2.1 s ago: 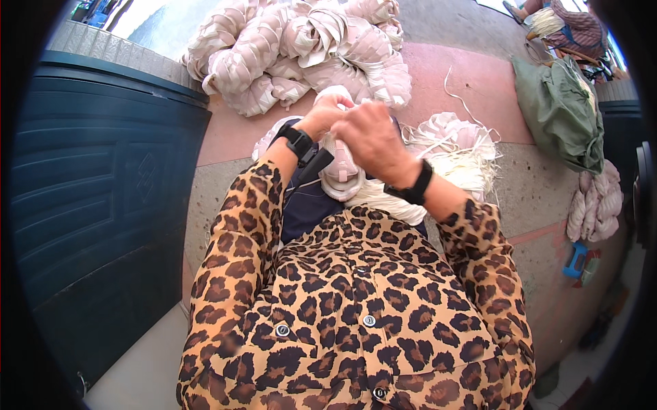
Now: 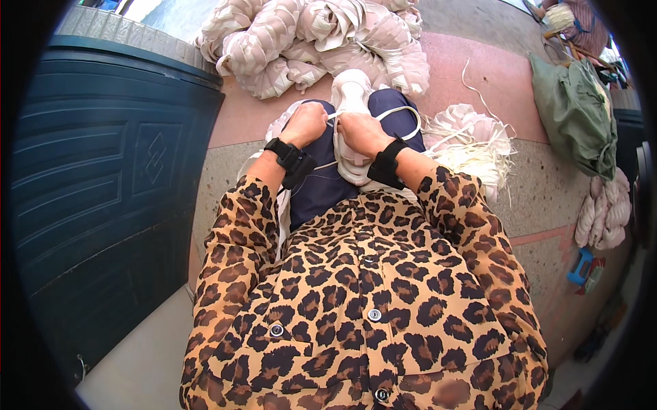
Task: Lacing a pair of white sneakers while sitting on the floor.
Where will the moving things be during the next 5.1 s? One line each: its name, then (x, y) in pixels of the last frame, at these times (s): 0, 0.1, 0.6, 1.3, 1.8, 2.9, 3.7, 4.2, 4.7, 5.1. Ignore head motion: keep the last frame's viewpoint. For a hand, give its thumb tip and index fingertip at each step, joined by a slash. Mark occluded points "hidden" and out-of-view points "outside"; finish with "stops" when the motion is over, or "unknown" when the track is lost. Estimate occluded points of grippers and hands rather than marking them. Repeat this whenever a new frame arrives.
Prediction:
white shoelace: (337, 115) (335, 115) (336, 116) (342, 118) (350, 121) (353, 120) stops
left hand: (324, 116)/(323, 114) (323, 120)/(321, 119) (324, 123)/(321, 120) (338, 122)/(330, 123) (317, 96)/(324, 92) (161, 64)/(163, 78) (348, 131)/(344, 130) (344, 129)/(339, 131) (347, 129)/(344, 130) (355, 129)/(350, 125)
right hand: (341, 128)/(346, 129) (346, 127)/(346, 128) (344, 128)/(346, 127) (345, 127)/(348, 125) (382, 128)/(384, 138) (422, 114)/(420, 107) (377, 138)/(385, 141) (366, 131)/(365, 115) (370, 130)/(366, 114) (368, 122)/(367, 110)

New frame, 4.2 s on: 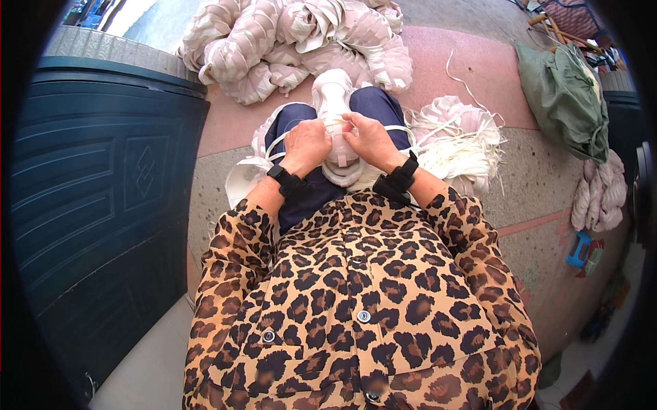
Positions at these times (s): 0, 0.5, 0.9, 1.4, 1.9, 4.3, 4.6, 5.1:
left hand: (326, 131)/(321, 133) (329, 131)/(326, 131) (337, 130)/(331, 127) (260, 20)/(266, 18) (169, 62)/(178, 55) (312, 140)/(311, 141) (309, 136)/(307, 136) (319, 133)/(314, 136)
right hand: (347, 131)/(346, 115) (351, 130)/(346, 114) (349, 122)/(348, 110) (365, 108)/(365, 120) (352, 123)/(354, 124) (371, 135)/(370, 137) (365, 130)/(366, 132) (360, 132)/(361, 133)

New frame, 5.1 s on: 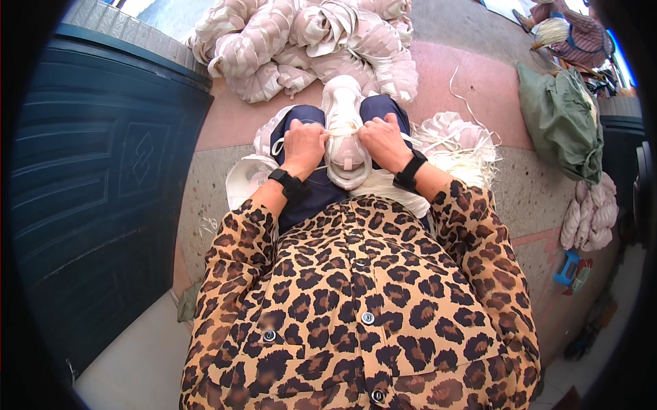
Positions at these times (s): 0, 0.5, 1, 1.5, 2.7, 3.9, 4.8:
white shoelace: (344, 130) (346, 129) (376, 130) (360, 109) (331, 130) (349, 129) (346, 129)
left hand: (327, 136)/(322, 138) (329, 142)/(327, 138) (370, 124)/(376, 109) (364, 97)/(356, 85) (318, 122)/(316, 107) (236, 80)/(250, 82) (312, 148)/(314, 150)
right hand: (367, 138)/(367, 140) (372, 145)/(375, 140) (369, 144)/(369, 139) (360, 139)/(362, 138) (340, 143)/(341, 141) (479, 64)/(470, 66) (374, 146)/(377, 147)

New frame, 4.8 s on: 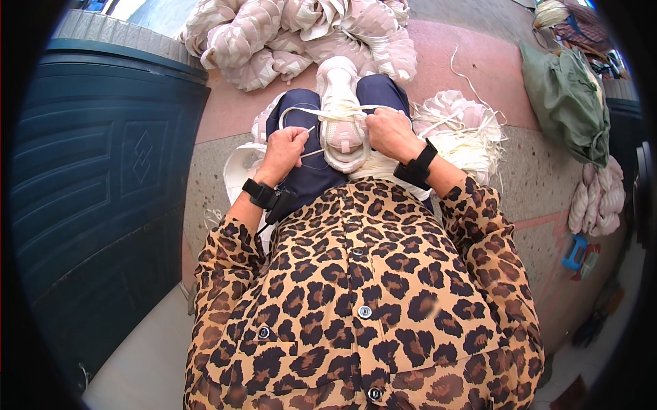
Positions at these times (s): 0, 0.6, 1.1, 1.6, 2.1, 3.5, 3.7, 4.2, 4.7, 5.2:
white and pink unlaced sneaker upper: (244, 172) (244, 172) (244, 172) (244, 172) (244, 172) (244, 172) (244, 172) (244, 172) (244, 172) (256, 184)
left hand: (306, 134)/(309, 136) (315, 127)/(313, 131) (325, 127)/(322, 132) (326, 132)/(322, 131) (324, 138)/(325, 135) (354, 127)/(354, 128) (353, 128)/(353, 131) (326, 72)/(324, 72) (255, 111)/(252, 103) (257, 218)/(270, 216)
right hand: (371, 129)/(375, 130) (361, 132)/(363, 128) (368, 130)/(369, 125) (365, 130)/(366, 127) (374, 128)/(378, 128) (373, 134)/(372, 126) (376, 131)/(374, 126) (391, 149)/(388, 147) (478, 88)/(476, 100) (317, 156)/(319, 156)

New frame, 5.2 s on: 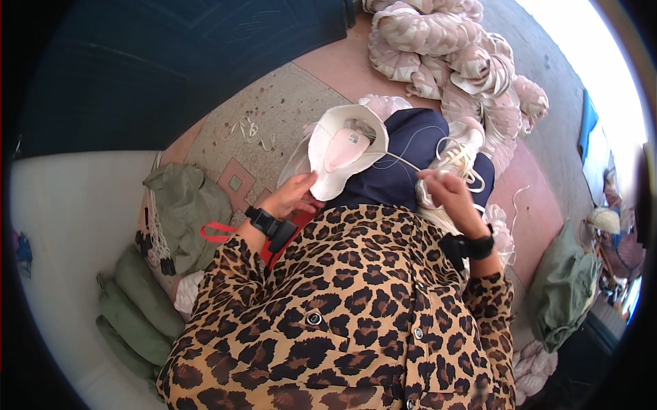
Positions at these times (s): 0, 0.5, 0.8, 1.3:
white and pink unlaced sneaker upper: (345, 147) (373, 115) (373, 131) (462, 180)
white and pink unlaced sneaker upper: (296, 167) (324, 162) (313, 149) (396, 43)
left hand: (318, 173)/(323, 181) (324, 139)/(331, 139) (354, 156)/(352, 148) (431, 125)/(427, 118)
right hand: (433, 181)/(428, 181) (382, 145)/(386, 140) (389, 165)/(393, 157) (496, 188)/(481, 184)

